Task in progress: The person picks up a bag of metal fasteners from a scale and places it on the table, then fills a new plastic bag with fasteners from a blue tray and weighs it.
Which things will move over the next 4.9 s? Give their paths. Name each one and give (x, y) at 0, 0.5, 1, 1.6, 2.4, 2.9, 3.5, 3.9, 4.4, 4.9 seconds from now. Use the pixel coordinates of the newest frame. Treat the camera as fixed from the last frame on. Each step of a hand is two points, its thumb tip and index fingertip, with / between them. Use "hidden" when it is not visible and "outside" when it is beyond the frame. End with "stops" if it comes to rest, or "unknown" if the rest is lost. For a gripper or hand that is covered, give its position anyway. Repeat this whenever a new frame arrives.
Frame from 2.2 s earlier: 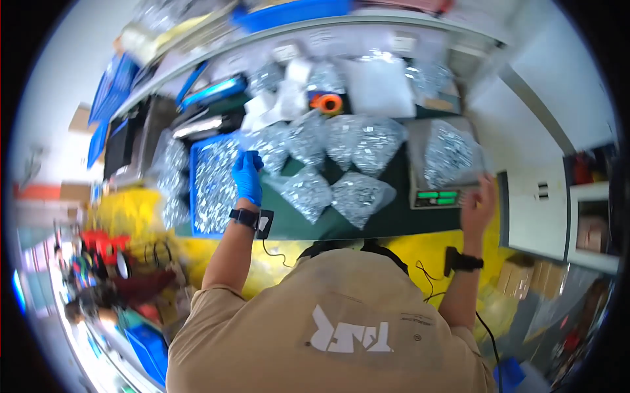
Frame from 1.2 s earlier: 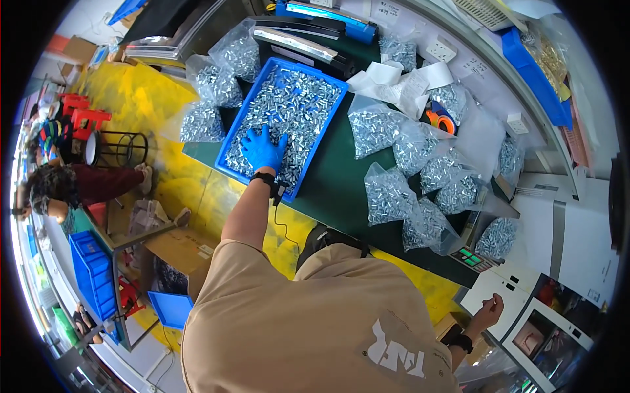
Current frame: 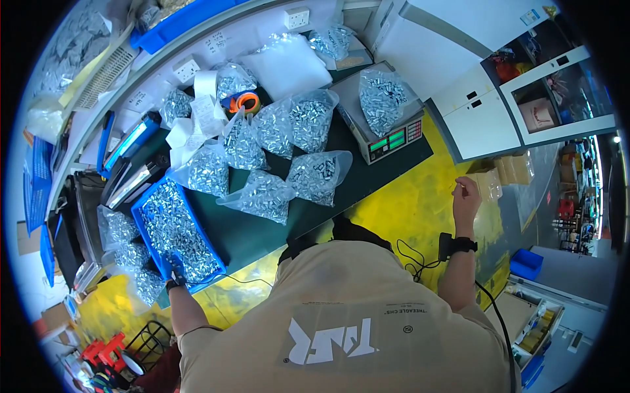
handful of metal fasteners: hidden hidden (235, 167) (303, 127) (373, 93) hidden hidden hidden hidden hidden
left hand: (166, 249)/(167, 257) (164, 249)/(164, 259) (233, 147)/(236, 154) (375, 91)/(376, 86) (374, 89)/(378, 91) (378, 84)/(378, 84) (395, 80)/(395, 84) (383, 84)/(381, 87) (381, 85)/(381, 85) (197, 144)/(199, 134)
right hand: (460, 186)/(458, 180) (451, 170)/(450, 165) (402, 122)/(402, 107) (399, 142)/(397, 124) (460, 172)/(464, 159) (459, 179)/(462, 168) (457, 180)/(459, 171) (456, 178)/(456, 170) (453, 177)/(453, 169) (450, 177)/(449, 170)

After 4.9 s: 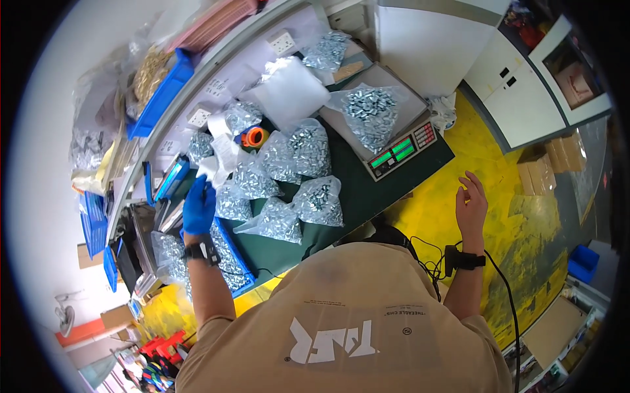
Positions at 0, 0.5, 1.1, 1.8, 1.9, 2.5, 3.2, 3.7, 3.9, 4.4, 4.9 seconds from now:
clear plastic bag full of metal fasteners: (370, 114) (370, 114) (381, 110) (280, 176) (267, 189) (240, 247) (253, 247) stops
left hand: (209, 187)/(210, 179) (232, 269)/(233, 277) (218, 257)/(220, 254) (258, 269)/(263, 261) (261, 266)/(266, 256) (243, 256)/(253, 241) (254, 243)/(257, 236) (257, 274)/(261, 269) (262, 278)/(267, 275) (286, 292)/(291, 291) (294, 300)/(300, 299)
right hand: (463, 188)/(462, 180) (418, 136)/(418, 124) (393, 105)/(406, 109) (265, 119)/(287, 127) (251, 137)/(270, 145) (245, 265)/(256, 259) (270, 255)/(268, 253) (412, 119)/(415, 123) (439, 101)/(444, 103) (430, 110)/(435, 113) (383, 65)/(388, 64)

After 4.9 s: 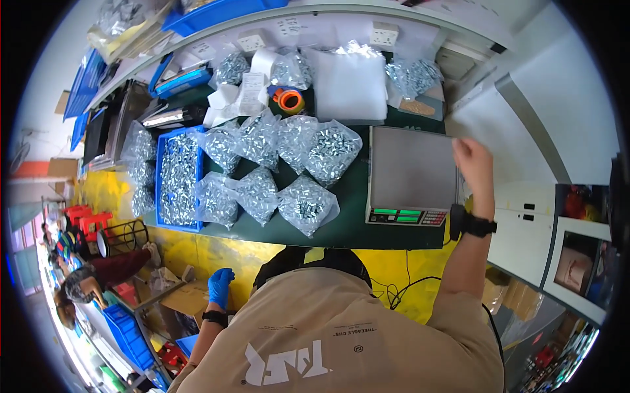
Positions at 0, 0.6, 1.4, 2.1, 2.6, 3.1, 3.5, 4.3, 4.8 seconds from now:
clear plastic bag: hidden hidden (348, 80) (179, 224) (185, 260) (159, 284) (157, 262) (199, 189) (205, 217)
left hand: (227, 270)/(232, 271) (240, 308)/(246, 306) (233, 309)/(241, 308) (192, 251)/(174, 233) (170, 282)/(172, 276) (174, 300)/(177, 303) (161, 271)/(165, 276) (183, 216)/(187, 205) (208, 189)/(213, 177)
right hand: (455, 142)/(458, 143) (325, 103)/(316, 101) (332, 87)/(328, 81) (200, 201)/(203, 211) (197, 233)/(201, 235) (175, 287)/(177, 279) (173, 258)/(172, 255) (208, 189)/(207, 179) (207, 242)/(211, 233)

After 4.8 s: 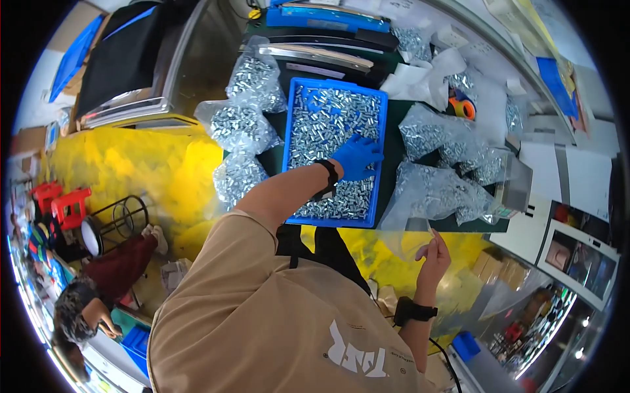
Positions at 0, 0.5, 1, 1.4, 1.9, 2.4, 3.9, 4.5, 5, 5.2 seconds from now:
clear plastic bag: (408, 211) (406, 201) (403, 192) (397, 182) (400, 176) (400, 176) (391, 160) (387, 158) (395, 158) (397, 157)
left hand: (373, 170)/(382, 158) (345, 186)/(352, 176) (346, 118)/(349, 103) (343, 146)/(348, 131) (346, 164)/(351, 142) (339, 192)/(348, 164) (322, 138)/(327, 141) (336, 143)/(338, 147) (338, 146)/(342, 138) (349, 143)/(354, 137)
right hand: (434, 241)/(430, 230) (433, 222)/(429, 212) (430, 211)/(427, 201) (428, 197)/(423, 188) (432, 188)/(426, 178) (430, 185)/(425, 175) (410, 171)/(404, 165) (410, 168)/(403, 164) (420, 166)/(414, 159) (423, 161)/(417, 156)

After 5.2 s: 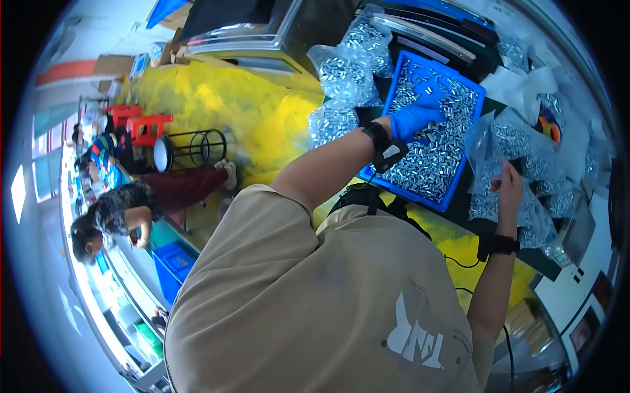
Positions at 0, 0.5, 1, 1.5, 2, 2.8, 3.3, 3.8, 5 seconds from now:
clear plastic bag: (483, 152) (476, 148) (472, 151) (489, 153) (490, 165) (483, 161) (487, 161) (485, 159) (481, 154)
handful of metal fasteners: (429, 128) (461, 150) (475, 159) hidden hidden hidden hidden hidden hidden
left hand: (444, 120)/(449, 117) (475, 138)/(480, 139) (483, 158)/(485, 154) (493, 148)/(496, 146) (509, 136)/(501, 137) (411, 156)/(404, 128) (442, 157)/(447, 134) (416, 175)/(432, 150) (433, 123)/(436, 122)
right hand: (505, 164)/(501, 158) (495, 155)/(491, 151) (491, 164)/(489, 154) (515, 174)/(508, 163) (506, 184)/(509, 179) (478, 197)/(482, 191) (478, 195)/(479, 191) (464, 187)/(465, 184) (460, 190)/(463, 185)

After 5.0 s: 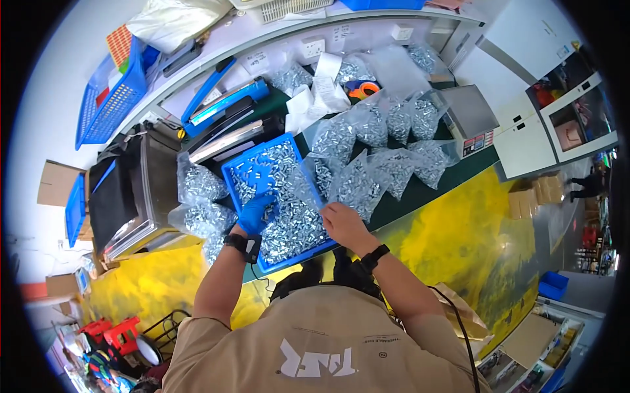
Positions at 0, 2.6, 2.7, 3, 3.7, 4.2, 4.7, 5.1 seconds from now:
left hand: (273, 196)/(276, 193) (303, 189)/(309, 176) (304, 189)/(310, 176) (279, 186)/(275, 169) (298, 236)/(291, 213) (286, 214)/(281, 201) (265, 205)/(266, 200) (265, 206)/(272, 205)
right hand: (327, 217)/(325, 213) (312, 220)/(314, 217) (313, 220)/(315, 217) (319, 218)/(322, 218) (317, 219)/(320, 218) (320, 218)/(322, 218) (316, 212)/(318, 213) (323, 221)/(326, 220)

